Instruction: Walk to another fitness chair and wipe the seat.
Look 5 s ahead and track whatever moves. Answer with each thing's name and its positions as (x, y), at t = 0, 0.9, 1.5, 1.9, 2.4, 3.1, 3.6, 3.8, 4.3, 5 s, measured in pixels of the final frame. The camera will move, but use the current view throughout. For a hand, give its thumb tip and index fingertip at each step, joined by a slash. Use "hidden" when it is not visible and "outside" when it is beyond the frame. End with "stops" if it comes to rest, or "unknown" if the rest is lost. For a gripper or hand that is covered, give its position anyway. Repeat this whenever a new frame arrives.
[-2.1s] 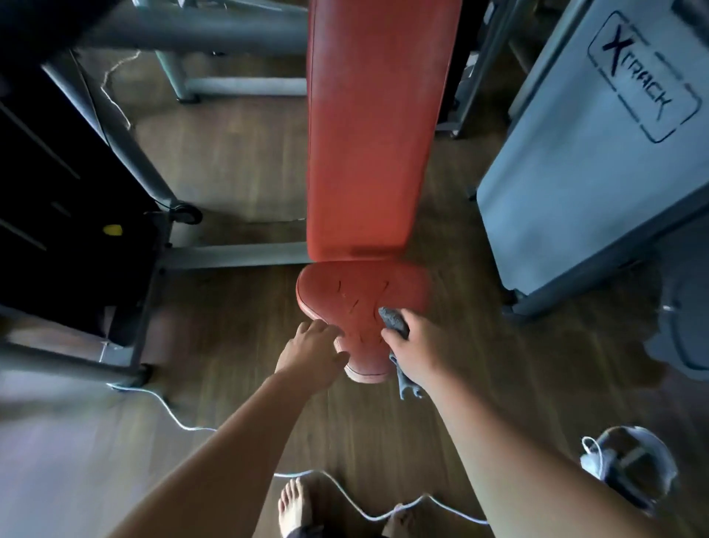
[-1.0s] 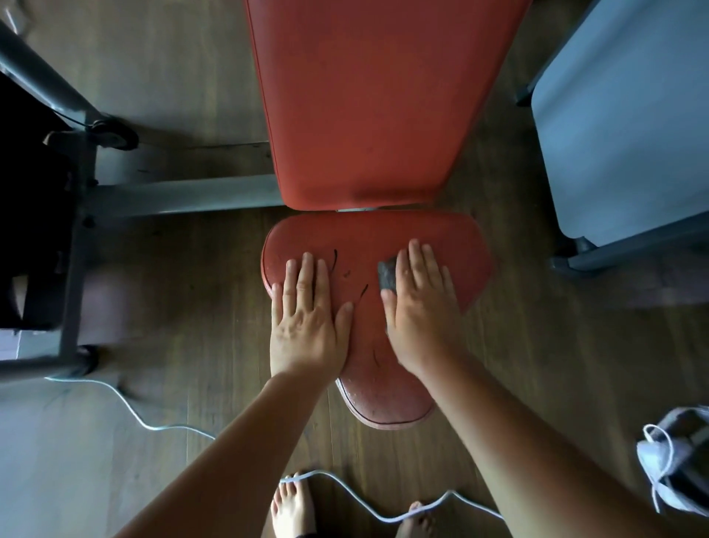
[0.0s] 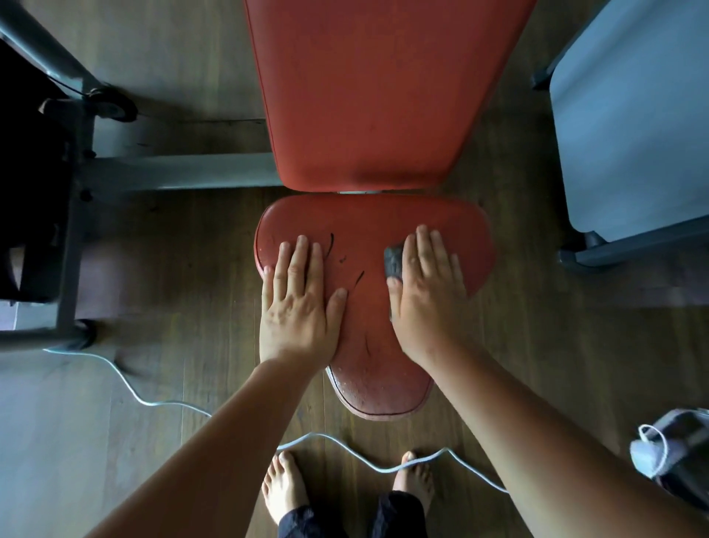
grey cleaning rag: (395, 268) (358, 260) (328, 302) (333, 288) (306, 291) (277, 246) (283, 270) (307, 295) (327, 336) (336, 357)
left hand: (337, 288)/(309, 247) (328, 289)/(302, 247) (293, 286)/(262, 243) (292, 289)/(247, 246) (294, 298)/(247, 257) (301, 316)/(250, 270) (299, 317)/(251, 273) (306, 323)/(256, 279) (316, 352)/(285, 305) (322, 375)/(302, 328)
right hand: (398, 281)/(417, 243) (361, 280)/(364, 237) (329, 292)/(324, 252) (322, 273)/(317, 229) (306, 289)/(291, 252) (274, 252)/(260, 217) (282, 274)/(267, 240) (304, 287)/(285, 250) (322, 316)/(312, 278) (337, 367)/(341, 319)

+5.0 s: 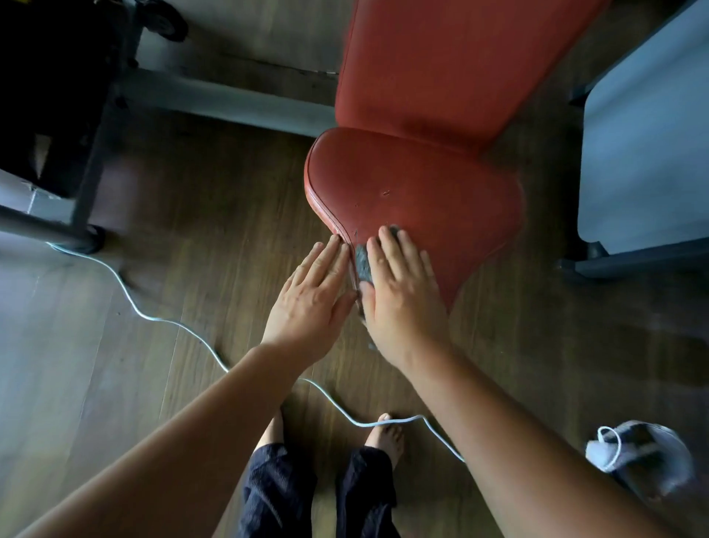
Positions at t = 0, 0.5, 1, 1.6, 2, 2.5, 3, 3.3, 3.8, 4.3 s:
grey cleaning rag: (367, 275) (384, 287) (406, 271) (469, 196) (406, 193) (401, 271) (416, 266) (416, 267) (423, 269) (459, 285)
left hand: (350, 290)/(338, 246) (352, 291)/(341, 245) (352, 278)/(345, 234) (364, 250)/(358, 211) (346, 252)/(336, 210) (356, 257)/(349, 221) (362, 262)/(358, 221) (381, 269)/(378, 226) (389, 259)/(391, 217) (428, 261)/(425, 220)
right hand: (367, 282)/(377, 243) (391, 280)/(400, 245) (410, 264)/(420, 234) (478, 181)/(495, 157) (411, 182)/(421, 153) (403, 254)/(409, 220) (419, 256)/(433, 225) (415, 255)/(432, 221) (416, 254)/(422, 242) (472, 279)/(488, 250)

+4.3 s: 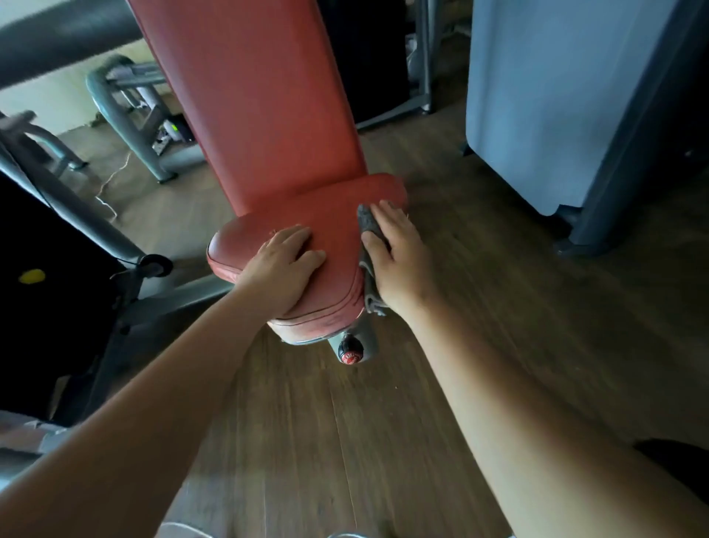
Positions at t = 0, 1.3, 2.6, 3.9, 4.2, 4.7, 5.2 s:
grey cleaning rag: (371, 261) (351, 311) (360, 300) (381, 295) (336, 254) (217, 302) (260, 343)
left hand: (319, 250)/(309, 228) (321, 247)/(312, 225) (321, 245)/(313, 223) (331, 243)/(317, 232) (312, 198)/(339, 195) (175, 260)/(208, 259) (222, 324)/(229, 299)
right hand: (368, 241)/(374, 216) (367, 275)/(382, 248) (378, 262)/(384, 242) (387, 238)/(378, 229) (329, 191)/(316, 179) (234, 234)/(234, 224) (282, 276)/(261, 267)

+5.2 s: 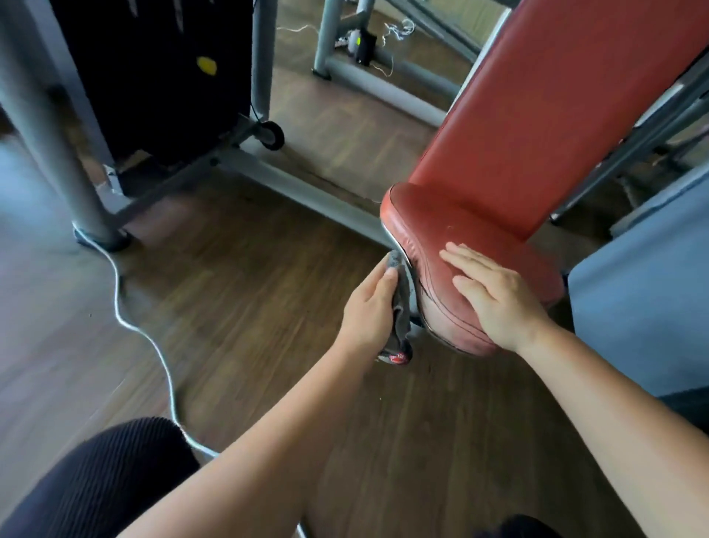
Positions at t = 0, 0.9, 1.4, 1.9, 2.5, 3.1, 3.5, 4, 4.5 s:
grey cleaning rag: (400, 305) (423, 283) (414, 251) (397, 225) (419, 303) (429, 303) (419, 297) (496, 213) hidden
left hand: (392, 268)/(401, 251) (419, 278)/(412, 256) (415, 257)/(406, 237) (400, 223)/(382, 206) (420, 266)/(414, 247) (428, 289)/(427, 263) (425, 260)/(426, 246) (521, 150)/(501, 164) unknown
right hand: (459, 275)/(443, 252) (458, 274)/(442, 252) (456, 275)/(440, 251) (456, 276)/(441, 252) (455, 275)/(442, 251) (455, 276)/(441, 252) (453, 278)/(444, 255) (556, 158)/(521, 173) unknown

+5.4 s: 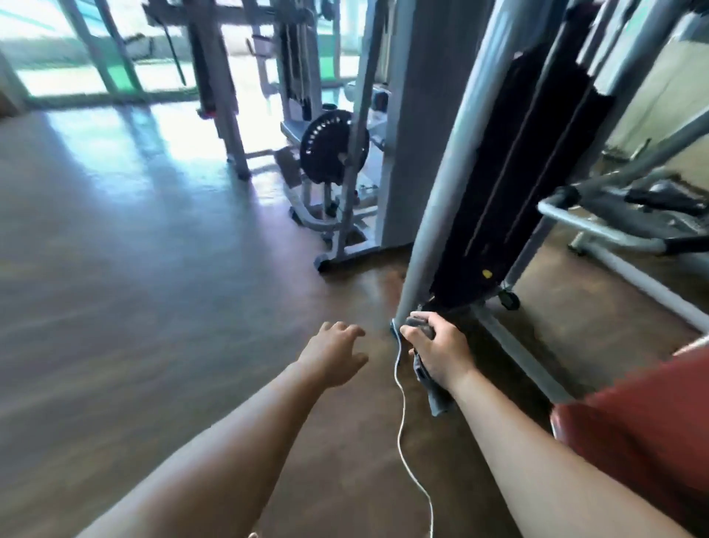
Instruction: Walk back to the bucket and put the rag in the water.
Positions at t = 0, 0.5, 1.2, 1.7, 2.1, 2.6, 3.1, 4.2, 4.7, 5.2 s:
grey cleaning rag: (427, 364) (163, 264) (103, 155) (61, 119) (43, 86) (29, 65) (51, 44) (119, 26) (155, 22) (197, 21)
left hand: (358, 353)/(352, 329) (93, 290)/(93, 276) (53, 173)/(53, 173) (15, 129)/(15, 132) (4, 96)/(4, 99) outside (23, 48)/(25, 51) (107, 28)/(110, 30) (149, 25)/(152, 27) (194, 21)/(197, 22)
right hand: (391, 326)/(394, 318) (122, 241)/(144, 243) (69, 143)/(76, 143) (37, 108)/(45, 110) (21, 75)/(26, 78) (11, 51)/(17, 55) (37, 34)/(42, 38) (114, 17)/(118, 20) (153, 14)/(156, 17) (197, 12)/(201, 14)

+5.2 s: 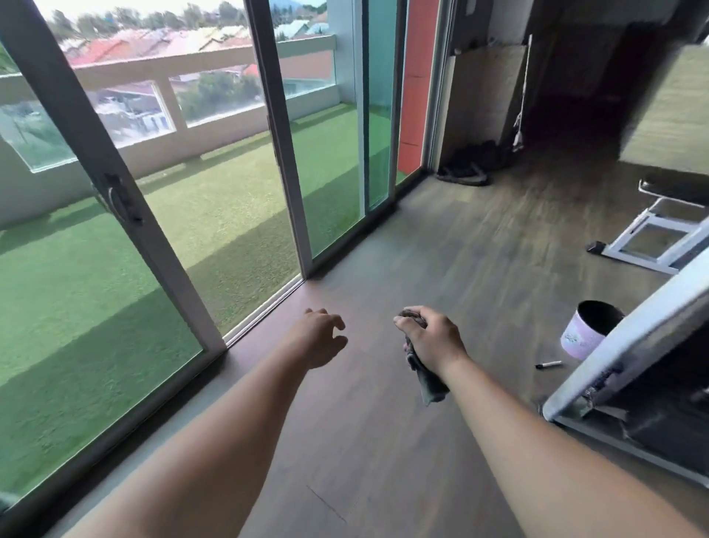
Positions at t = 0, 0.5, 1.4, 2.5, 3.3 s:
grey cleaning rag: (422, 361) (455, 243) (587, 200) (689, 220) (673, 261)
left hand: (348, 334)/(346, 323) (406, 229)/(408, 227) (566, 182)/(570, 184) (698, 221)/(700, 228) (687, 261)/(687, 262)
right hand: (395, 313)/(401, 307) (444, 213)/(448, 217) (597, 175)/(602, 183) outside (694, 264)/(692, 259)

